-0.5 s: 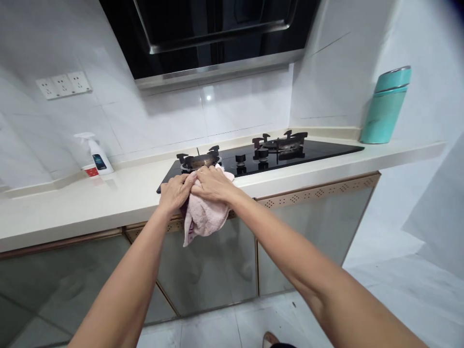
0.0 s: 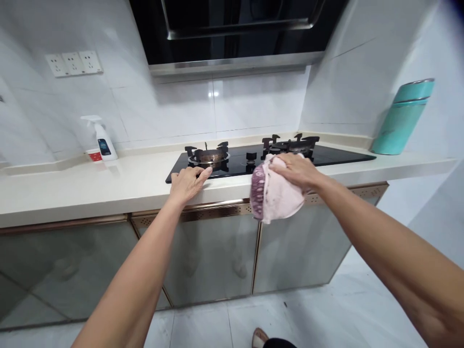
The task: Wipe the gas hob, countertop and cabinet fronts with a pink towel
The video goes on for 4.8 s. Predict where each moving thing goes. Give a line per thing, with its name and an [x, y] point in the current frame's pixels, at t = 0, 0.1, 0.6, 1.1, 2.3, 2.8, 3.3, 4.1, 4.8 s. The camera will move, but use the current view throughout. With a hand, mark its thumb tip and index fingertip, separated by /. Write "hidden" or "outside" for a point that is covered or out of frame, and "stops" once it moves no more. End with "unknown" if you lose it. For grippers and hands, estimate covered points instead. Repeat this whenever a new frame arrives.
pink towel with purple trim: [277, 192] [287, 189] [234, 200] [227, 199] [154, 214] [186, 212] [238, 203] [133, 223] [240, 203]
left hand: [210, 168]/[207, 176] [211, 169]/[207, 177] [210, 169]/[206, 172] [235, 194]/[231, 171] [163, 185]/[155, 178] [196, 186]/[185, 183] [251, 190]/[239, 181] [140, 210]/[132, 191] [245, 201]/[240, 181]
right hand: [268, 165]/[270, 162] [278, 163]/[281, 161] [227, 173]/[232, 171] [231, 149]/[218, 157] [247, 169]/[246, 170] [246, 169]/[248, 170] [252, 170]/[249, 169] [246, 169]/[247, 169] [247, 163]/[248, 175]

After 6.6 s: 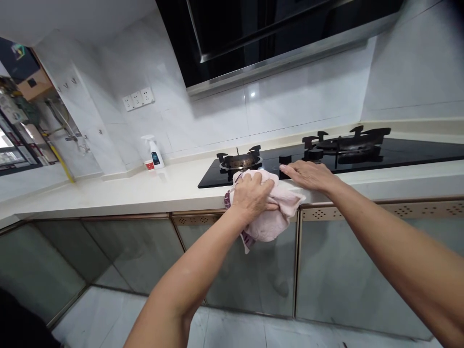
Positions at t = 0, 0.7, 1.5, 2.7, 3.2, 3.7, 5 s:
pink towel with purple trim: [268, 211] [211, 213] [201, 217] [245, 198] [247, 210] [293, 207] [299, 202]
left hand: [277, 206]/[268, 187] [218, 205]/[214, 187] [201, 197]/[203, 191] [235, 166]/[235, 170] unknown
right hand: [280, 166]/[286, 179] [282, 167]/[285, 178] [281, 165]/[283, 175] [279, 165]/[278, 167] [226, 203]/[221, 171] [278, 200]/[276, 171] [283, 191]/[286, 173]

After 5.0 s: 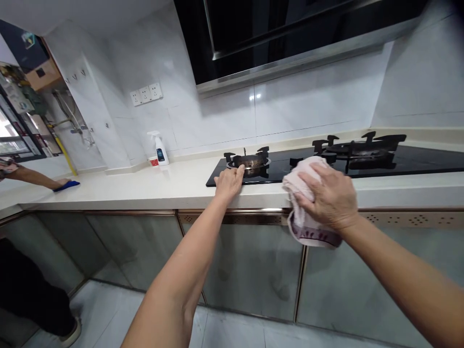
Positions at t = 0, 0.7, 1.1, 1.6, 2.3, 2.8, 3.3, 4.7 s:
pink towel with purple trim: [310, 205] [293, 206] [274, 206] [349, 204] [267, 203] [294, 205] [327, 200] [362, 205]
right hand: [294, 193]/[298, 175] [267, 175]/[272, 168] [258, 203]/[256, 179] [331, 182]/[337, 163] [250, 181]/[253, 169] [276, 182]/[275, 166] [298, 173]/[304, 156] [343, 179]/[353, 163]

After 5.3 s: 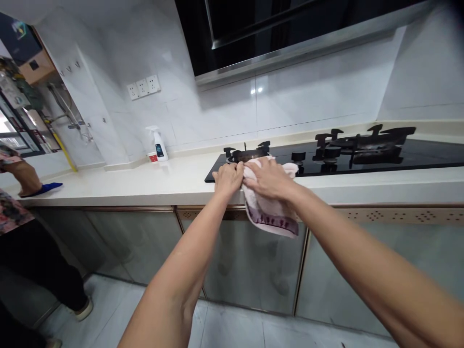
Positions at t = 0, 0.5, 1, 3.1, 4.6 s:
pink towel with purple trim: [271, 200] [272, 200] [339, 200] [335, 199] [306, 199]
right hand: [245, 178]/[247, 164] [265, 201]/[259, 179] [325, 204]/[329, 165] [325, 186]/[333, 163] [290, 180]/[290, 161]

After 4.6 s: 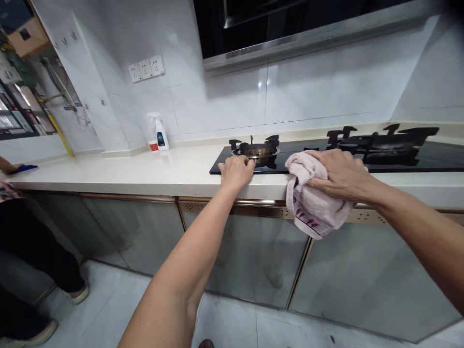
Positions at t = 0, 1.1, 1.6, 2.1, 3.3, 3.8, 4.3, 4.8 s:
pink towel with purple trim: [316, 196] [306, 198] [294, 195] [278, 192] [291, 219] [271, 218] [253, 217] [200, 210]
left hand: [250, 161]/[251, 168] [245, 161]/[247, 166] [248, 161]/[249, 168] [249, 159]/[248, 167] [246, 217]/[248, 198] [246, 229]/[243, 210] [235, 220]/[250, 215] [207, 212]/[191, 207]
right hand: [300, 175]/[301, 156] [296, 196]/[295, 162] unknown

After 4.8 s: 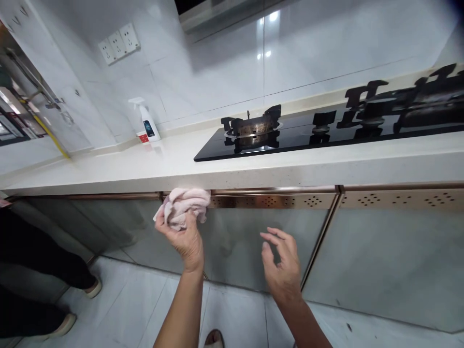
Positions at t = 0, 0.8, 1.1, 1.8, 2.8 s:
pink towel with purple trim: [183, 207] [201, 207] [189, 205] [247, 215] [254, 263]
left hand: [192, 209]/[170, 204] [215, 211]/[209, 202] [211, 202]/[201, 192] [258, 230]/[257, 207] [269, 273]/[272, 261]
right hand: [267, 246]/[261, 236] [298, 213]/[318, 192] [301, 203]/[319, 185] [315, 214]/[336, 186] [306, 212]/[332, 184]

